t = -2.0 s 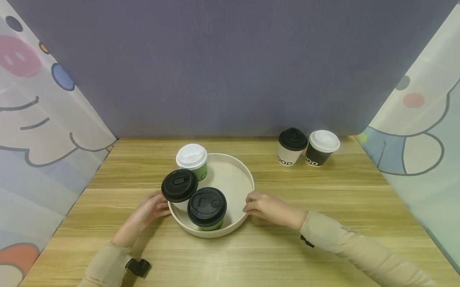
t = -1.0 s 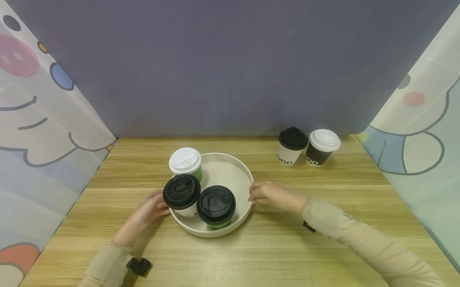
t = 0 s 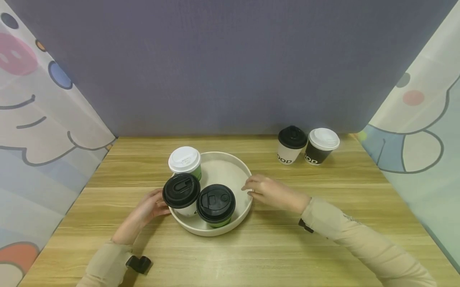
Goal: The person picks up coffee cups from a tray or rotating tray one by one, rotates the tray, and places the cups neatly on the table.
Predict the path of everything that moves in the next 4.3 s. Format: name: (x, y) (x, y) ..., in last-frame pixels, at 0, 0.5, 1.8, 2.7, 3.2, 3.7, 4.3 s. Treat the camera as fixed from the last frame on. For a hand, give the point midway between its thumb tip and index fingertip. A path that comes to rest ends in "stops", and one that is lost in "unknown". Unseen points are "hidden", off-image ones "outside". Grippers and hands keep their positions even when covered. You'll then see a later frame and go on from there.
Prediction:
green cup with black lid: (216, 206) (216, 206) (216, 206) (212, 207) (211, 206) (215, 194) (231, 164)
right hand: (245, 196) (235, 191) (204, 209) (201, 218) (201, 216) (205, 200) (225, 165)

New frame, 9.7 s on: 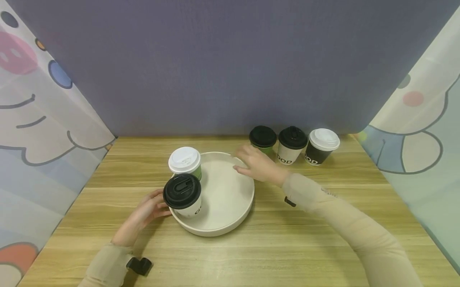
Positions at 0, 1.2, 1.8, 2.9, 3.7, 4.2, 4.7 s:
right hand: (233, 162) (209, 213) (199, 230) (201, 236) (205, 236) (215, 237) (230, 233)

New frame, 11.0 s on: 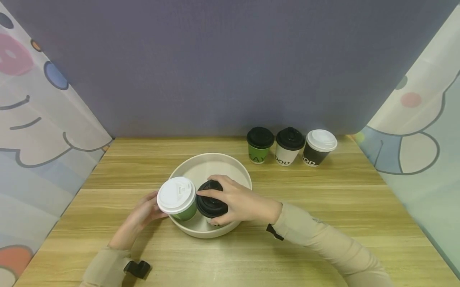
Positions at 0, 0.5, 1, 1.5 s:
white cup with black lid: (213, 203) (220, 193) (230, 183) (244, 177)
right hand: (202, 213) (209, 200) (221, 189) (236, 181)

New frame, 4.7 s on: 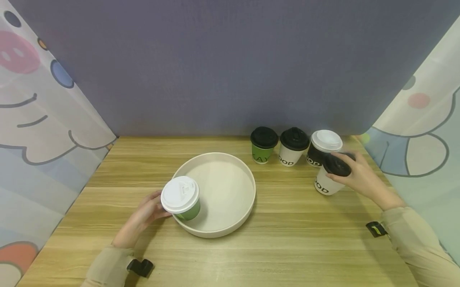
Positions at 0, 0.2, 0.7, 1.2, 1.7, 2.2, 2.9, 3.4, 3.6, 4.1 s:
right hand: (335, 167) (336, 168) (335, 169) (334, 170) (334, 169) (332, 165) (313, 163) (297, 170) (291, 174) (271, 184)

